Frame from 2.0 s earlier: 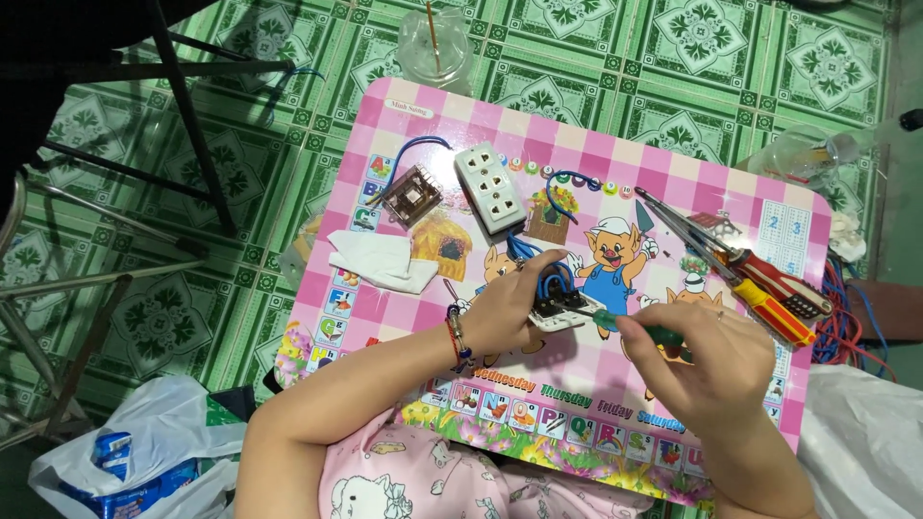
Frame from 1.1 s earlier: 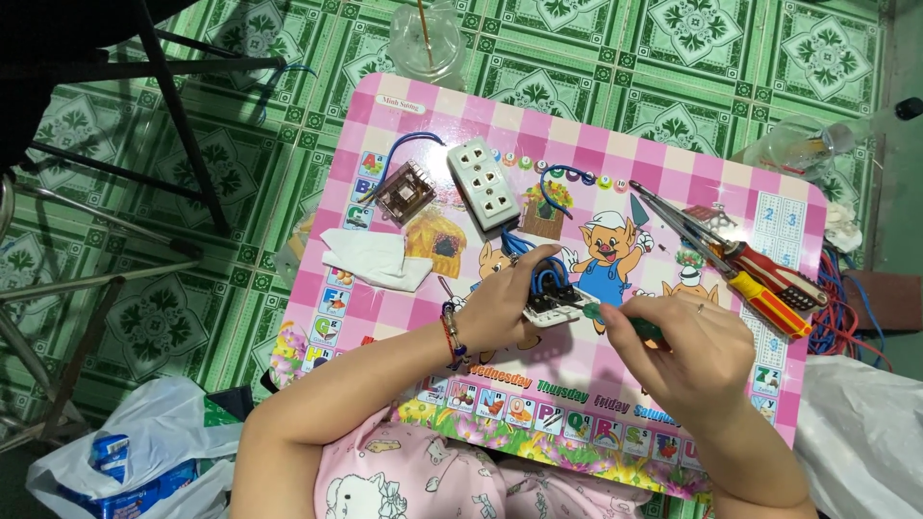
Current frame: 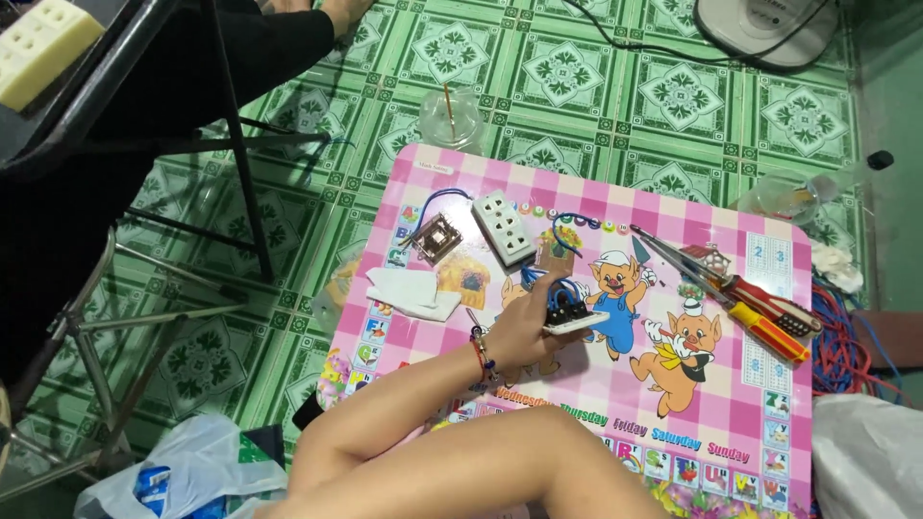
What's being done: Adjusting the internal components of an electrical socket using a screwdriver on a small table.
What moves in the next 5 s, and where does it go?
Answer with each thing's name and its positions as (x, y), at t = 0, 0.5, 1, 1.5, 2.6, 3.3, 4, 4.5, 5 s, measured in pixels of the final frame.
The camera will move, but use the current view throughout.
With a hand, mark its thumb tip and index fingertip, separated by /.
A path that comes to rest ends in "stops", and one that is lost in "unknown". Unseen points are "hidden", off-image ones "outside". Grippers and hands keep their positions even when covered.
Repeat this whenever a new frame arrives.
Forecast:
green-handled screwdriver: hidden hidden (633, 322) (650, 318) (610, 313) (589, 307) (621, 324) (613, 326) (606, 329)
opened white socket with blue wires: (571, 313) (572, 313) (569, 319) (566, 325) stops

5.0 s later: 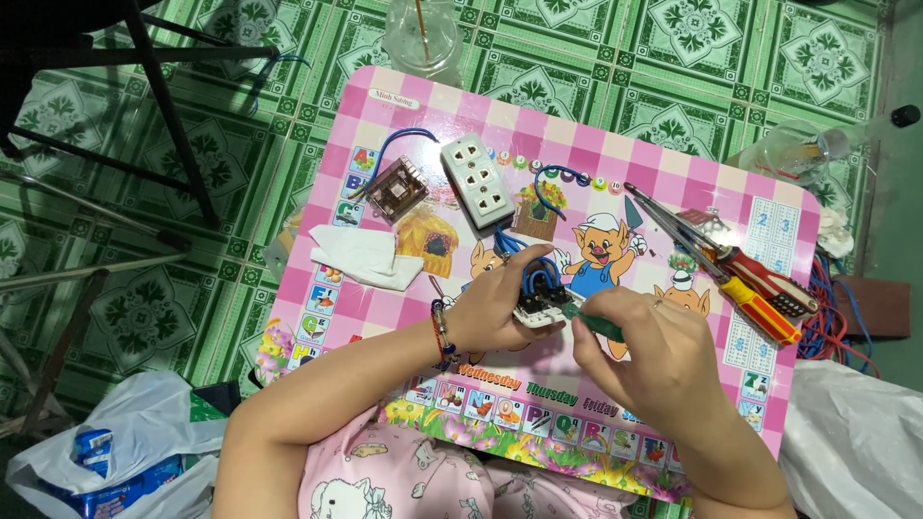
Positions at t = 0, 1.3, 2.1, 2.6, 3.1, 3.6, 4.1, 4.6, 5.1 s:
green-handled screwdriver: (591, 321) (575, 306) (576, 304) (573, 318) (576, 299) (574, 308) (678, 211) (719, 219) (607, 341)
opened white socket with blue wires: (542, 304) (540, 317) (545, 320) (543, 324) (548, 321) (547, 326) (553, 314) stops
left hand: (555, 326)/(549, 245) (554, 334)/(552, 255) (554, 334)/(554, 257) (551, 344)/(557, 266) (553, 342)/(557, 264) (553, 343)/(558, 265) (558, 338)/(559, 260) stops
right hand: (579, 319)/(588, 303) (556, 312)/(560, 302) (545, 314)/(552, 308) (549, 314)/(557, 317) (550, 315)/(543, 309) (552, 320)/(540, 324) (660, 220)/(661, 209) (682, 210)/(674, 210) (587, 347)/(583, 337)

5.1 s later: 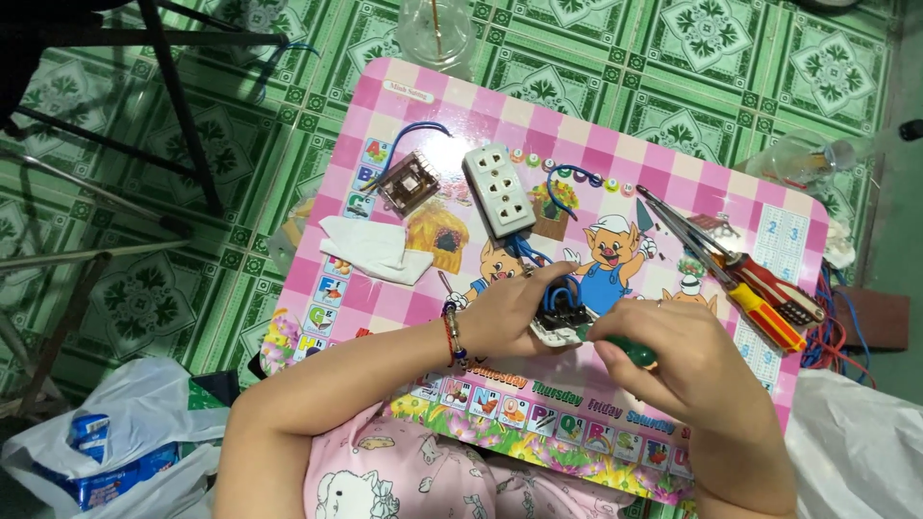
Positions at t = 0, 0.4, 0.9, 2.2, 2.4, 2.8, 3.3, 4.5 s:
green-handled screwdriver: (623, 347) (621, 350) (619, 343) (589, 321) (583, 328) (582, 327) (604, 338) (589, 323)
right hand: (602, 352)/(599, 342) (597, 355)/(599, 348) (594, 346)/(601, 339) (576, 315)/(586, 302) (577, 329)/(586, 305) (583, 331)/(589, 327) (606, 325)/(609, 318) (592, 337)/(591, 311)

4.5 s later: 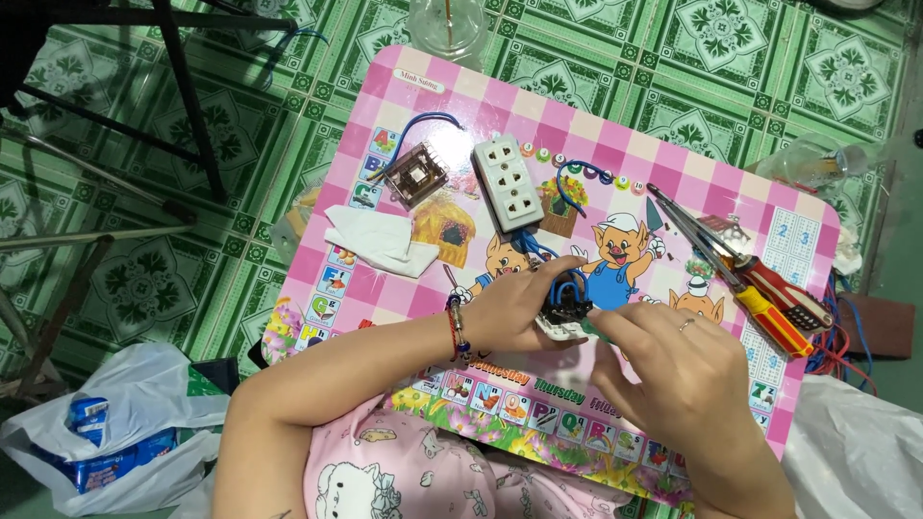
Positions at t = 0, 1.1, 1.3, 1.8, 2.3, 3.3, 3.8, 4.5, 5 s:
green-handled screwdriver: (598, 323) (595, 341) (583, 346) (577, 322) (628, 329) (603, 350) (609, 335) (595, 324) (617, 348)
opened white socket with blue wires: (564, 314) (561, 332) (554, 336) (555, 332) (567, 318) stops
right hand: (601, 337)/(602, 312) (594, 339)/(578, 316) (577, 329)/(572, 330) (580, 326)/(563, 311) (605, 332)/(626, 320) (561, 354)/(605, 342) (578, 333)/(605, 318) (594, 328)/(595, 313) (599, 336)/(619, 329)

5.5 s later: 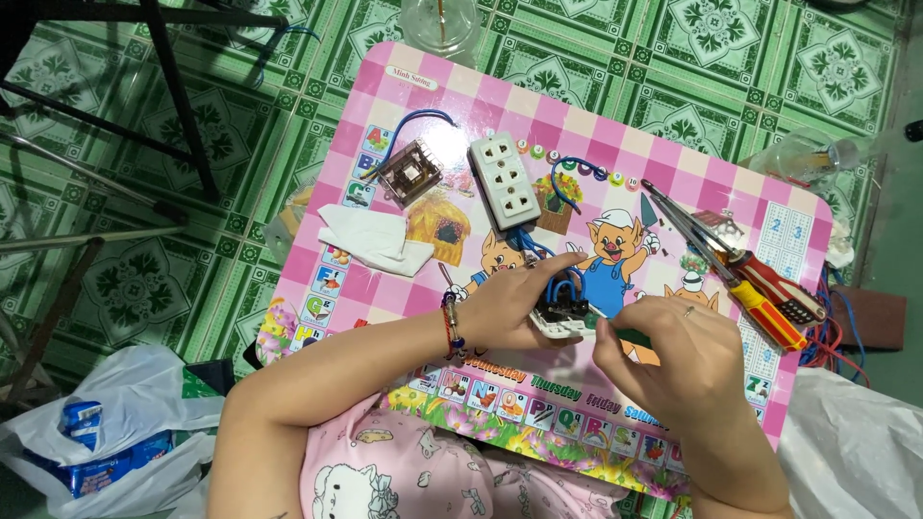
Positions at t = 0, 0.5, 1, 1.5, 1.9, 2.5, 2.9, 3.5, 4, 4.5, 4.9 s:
green-handled screwdriver: (623, 332) (603, 331) (600, 331) (615, 341) (615, 338) (617, 339) (610, 334) (635, 339) (624, 341) (609, 343) (609, 341)
right hand: (606, 319)/(623, 320) (599, 330)/(613, 326) (602, 335)/(613, 325) (610, 340)/(623, 337) (609, 334)/(623, 330) (611, 334)/(625, 330) (607, 333)/(625, 324) (617, 333)/(636, 335) (601, 329)/(622, 329) (584, 338)/(611, 328) (585, 336)/(612, 327)

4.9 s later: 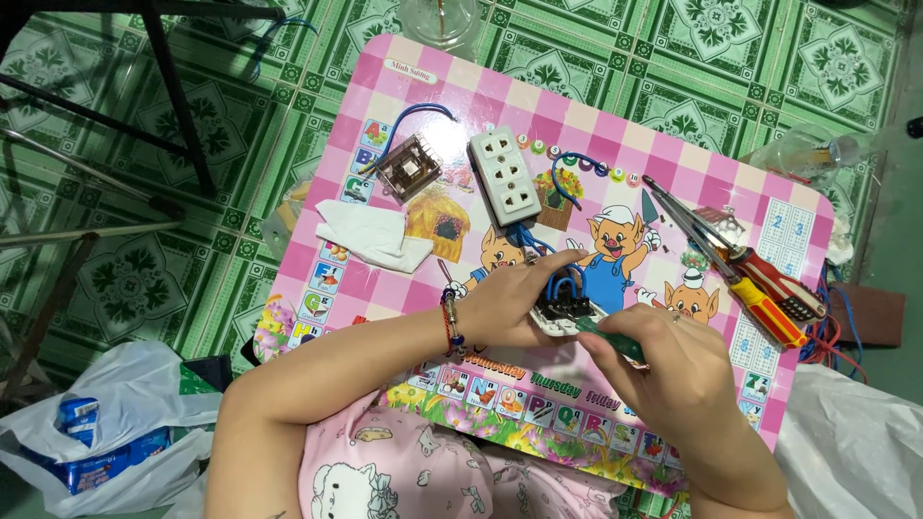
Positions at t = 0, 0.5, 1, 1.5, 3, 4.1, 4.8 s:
green-handled screwdriver: (609, 339) (599, 345) (602, 347) (639, 343) (614, 331) hidden hidden
opened white socket with blue wires: (564, 311) (561, 310) (563, 311) (564, 311) (564, 310) (546, 312) (548, 323)
right hand: (584, 334)/(611, 325) (585, 338)/(602, 324) (590, 349)/(604, 329) (614, 350)/(654, 332) (593, 328)/(621, 306) (567, 325)/(565, 313) (575, 338)/(560, 318)

